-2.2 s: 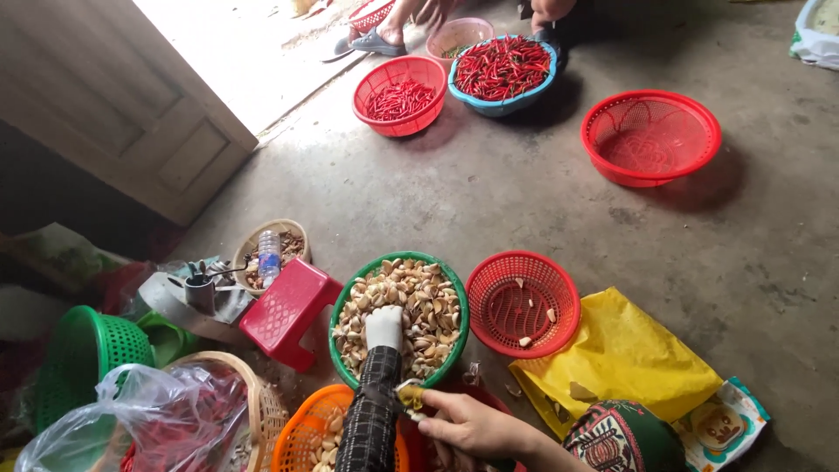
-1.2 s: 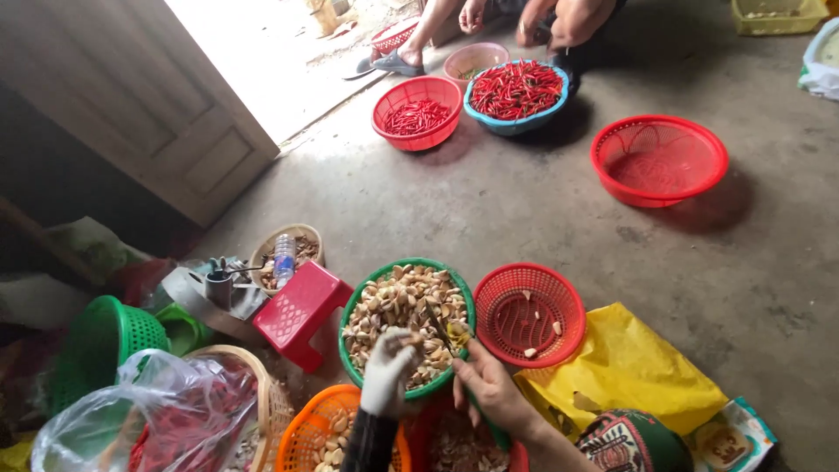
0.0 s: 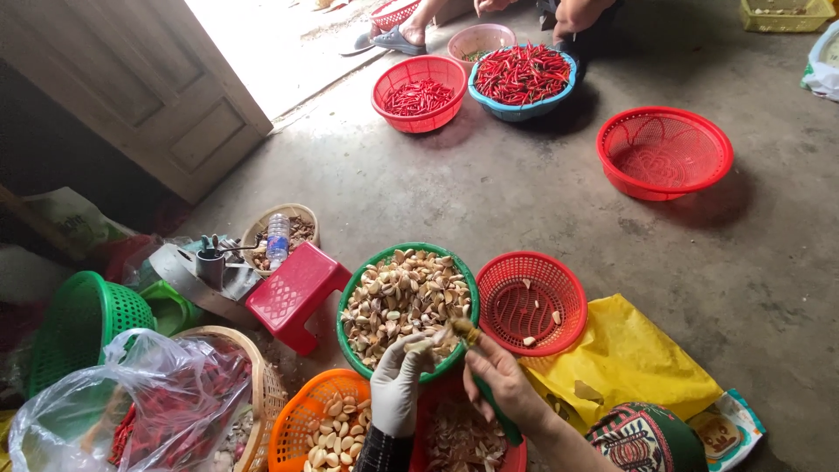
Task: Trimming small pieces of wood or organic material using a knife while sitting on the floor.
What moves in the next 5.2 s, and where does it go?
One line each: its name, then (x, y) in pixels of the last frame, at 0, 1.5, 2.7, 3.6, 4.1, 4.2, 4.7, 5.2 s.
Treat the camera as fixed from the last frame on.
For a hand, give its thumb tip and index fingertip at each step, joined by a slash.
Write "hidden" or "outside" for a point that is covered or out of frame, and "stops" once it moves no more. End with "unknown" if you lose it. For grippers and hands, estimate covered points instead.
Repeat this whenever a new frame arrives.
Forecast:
green-handled knife: (475, 370) (461, 376) (449, 375) (470, 363) (473, 363) (473, 362) (473, 357) (463, 357)
garlic clove: (434, 340) (424, 348) (416, 362) hidden hidden hidden hidden hidden
left hand: (417, 353)/(423, 336) (418, 356)/(418, 341) (429, 374)/(425, 351) (392, 332)/(387, 327) (388, 345)/(398, 330) (383, 340)/(389, 328) (401, 312)/(398, 311) (413, 323)/(413, 312)
right hand: (469, 355)/(453, 319) (462, 376)/(439, 350) (457, 391)/(440, 362) (476, 378)/(453, 341) (476, 371)/(457, 333) (475, 370)/(457, 333) (475, 368)/(462, 335) (461, 366)/(457, 325)

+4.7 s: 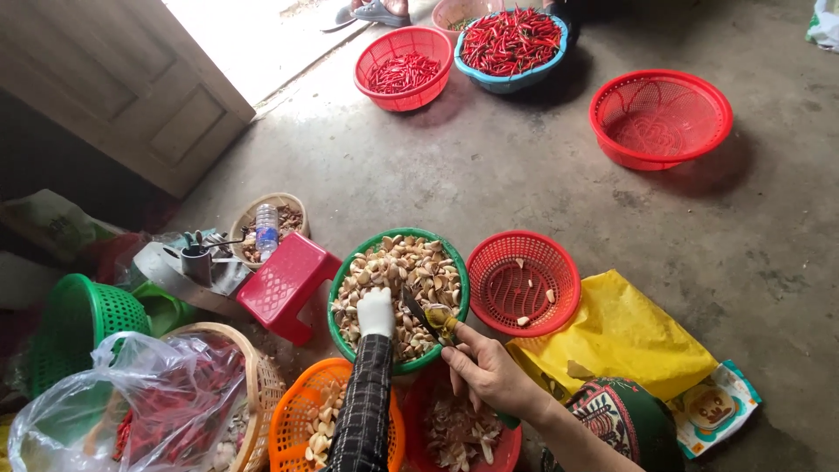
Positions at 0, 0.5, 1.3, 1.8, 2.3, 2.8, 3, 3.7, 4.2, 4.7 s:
green-handled knife: (447, 342) (438, 343) (449, 361) (420, 364) (421, 361) (426, 357) (422, 364) (425, 366) (435, 349) (426, 360)
garlic clove: hidden (389, 304) (385, 325) (393, 340) (396, 345) (395, 325) (394, 336) (399, 346) (401, 332) (399, 337)
left hand: (387, 297)/(385, 296) (393, 309)/(393, 297) (375, 339)/(370, 331) (406, 346)/(393, 327) (409, 352)/(398, 335) (395, 341)/(392, 320) (407, 348)/(398, 327) (406, 353)/(400, 333) (394, 341)/(393, 325) (396, 341)/(401, 334)
right hand: (448, 354)/(436, 320) (435, 351)/(433, 309) (441, 341)/(427, 304) (421, 376)/(407, 336) (422, 373)/(408, 337) (425, 370)/(417, 317) (423, 377)/(411, 333) (429, 377)/(416, 346) (435, 359)/(425, 317) (430, 376)/(417, 350)

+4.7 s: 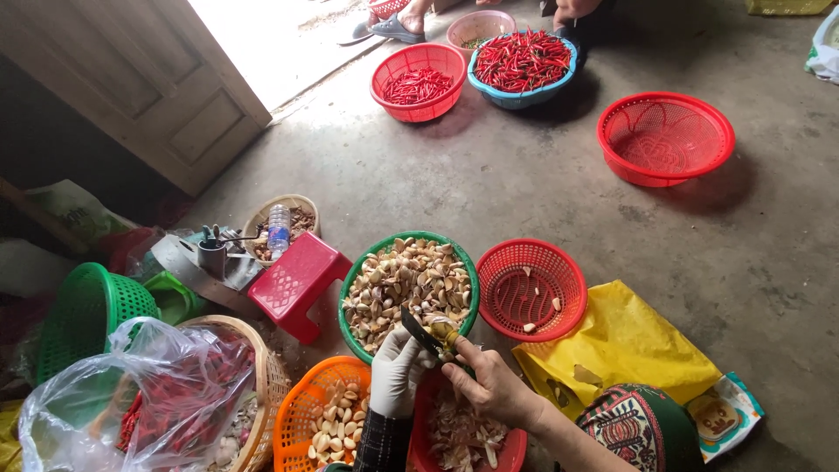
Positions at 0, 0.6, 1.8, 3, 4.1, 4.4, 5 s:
green-handled knife: (446, 357) (449, 353) (446, 361) (448, 360) (460, 412) (464, 399) (468, 384)
left hand: (413, 339)/(417, 333) (417, 338)/(420, 323) (415, 342)/(419, 328) (417, 347)/(428, 338) (354, 361)/(355, 342) (365, 311)/(372, 301) (387, 303)/(387, 295)
right hand: (450, 371)/(437, 346) (453, 364)/(435, 332) (452, 372)/(445, 350) (454, 371)/(443, 343) (517, 445)/(480, 382) unknown

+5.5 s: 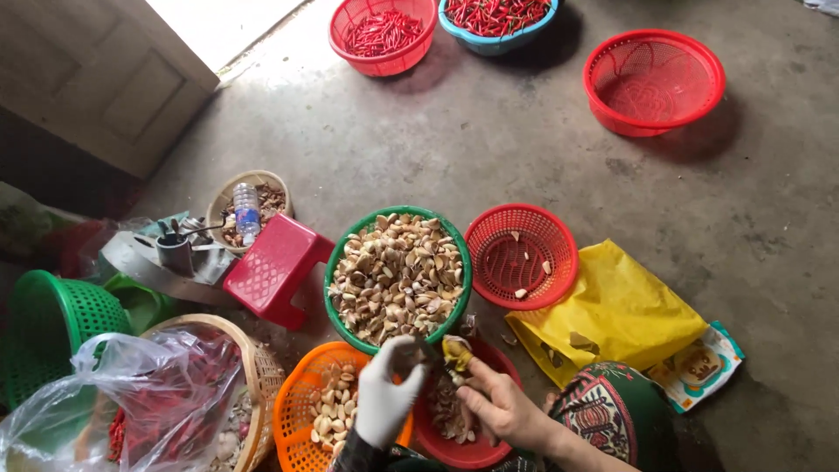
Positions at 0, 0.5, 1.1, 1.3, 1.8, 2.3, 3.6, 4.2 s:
green-handled knife: (459, 384) (454, 396) (475, 380) (488, 379) (462, 386) (469, 389) (507, 399) (499, 390)
garlic clove: (422, 354) (428, 372) (432, 362) (430, 360) (437, 369) (437, 372) hidden hidden
left hand: (420, 370)/(418, 341) (431, 388)/(425, 356) (433, 374)/(418, 363) (430, 371)/(419, 353) (445, 381)/(434, 361) (444, 385)/(436, 366) (435, 394)/(435, 381) (450, 393)/(445, 385)
right hand: (464, 393)/(449, 345) (461, 407)/(438, 367) (473, 389)/(456, 349) (484, 375)/(475, 326) (466, 392)/(447, 357) (473, 393)/(449, 366) (503, 393)/(482, 347) (497, 389)/(474, 355)

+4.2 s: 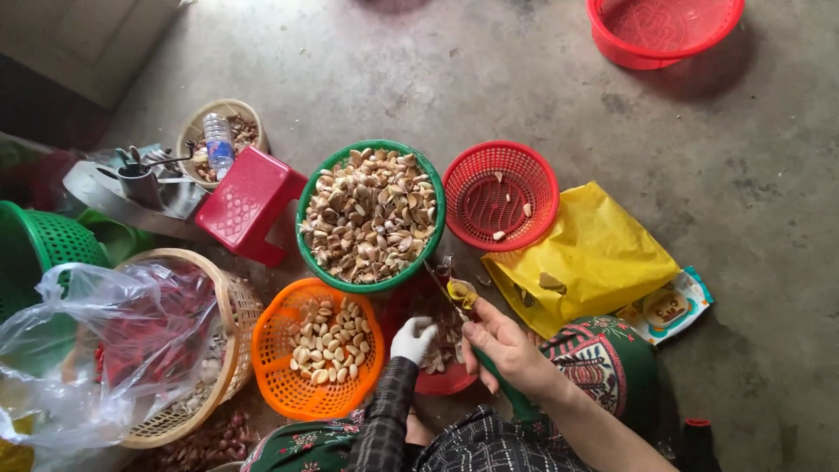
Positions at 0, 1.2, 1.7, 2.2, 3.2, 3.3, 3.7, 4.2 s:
green-handled knife: (471, 329) (444, 316) (450, 293) (423, 307) (424, 310) (425, 308) (439, 311) (431, 319)
garlic clove: hidden hidden (347, 199) (401, 284) (407, 292) (405, 291) (415, 294) (409, 287)
left hand: (432, 333)/(427, 325) (338, 210)/(340, 190) (347, 202)/(345, 199) (394, 287)/(397, 274) (409, 309)/(406, 280) (408, 304)/(407, 276) (408, 299)/(424, 282) (409, 299)/(406, 276)
right hand: (467, 328)/(447, 295) (446, 324)/(434, 296) (450, 298)/(448, 274) (426, 319)/(410, 280) (431, 319)/(416, 288) (431, 318)/(415, 290) (440, 306)/(422, 274) (431, 319)/(413, 282)

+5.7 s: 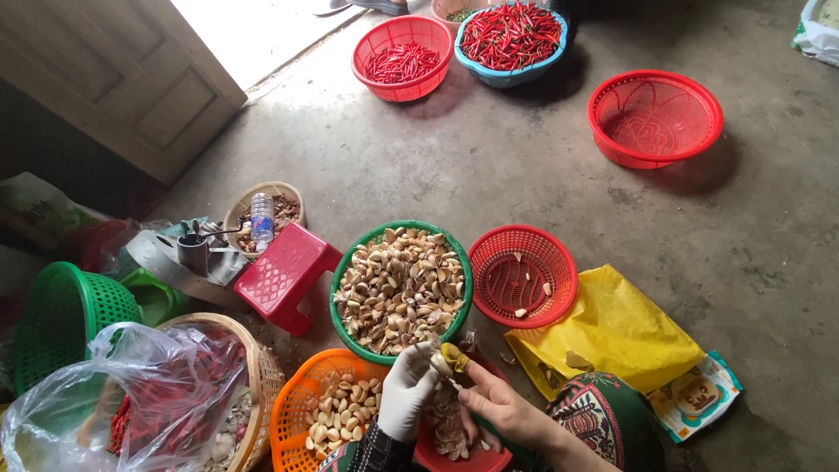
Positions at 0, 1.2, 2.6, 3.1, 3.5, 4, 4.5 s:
green-handled knife: (463, 392) (475, 380) (444, 388) (449, 386) (450, 388) (467, 397) (466, 397)
garlic clove: hidden hidden (416, 370) (431, 365) (426, 362) (430, 369) (432, 376)
left hand: (438, 372)/(431, 344) (435, 373)/(426, 341) (412, 374)/(412, 344) (433, 372)/(430, 345) (423, 368)/(424, 350) (422, 377)/(422, 374) (433, 387)/(424, 387)
right hand: (464, 391)/(444, 356) (476, 370)/(454, 344) (451, 392)/(434, 358) (455, 393)/(438, 362) (456, 392)/(436, 364) (464, 383)/(436, 361) (464, 387)/(437, 371)

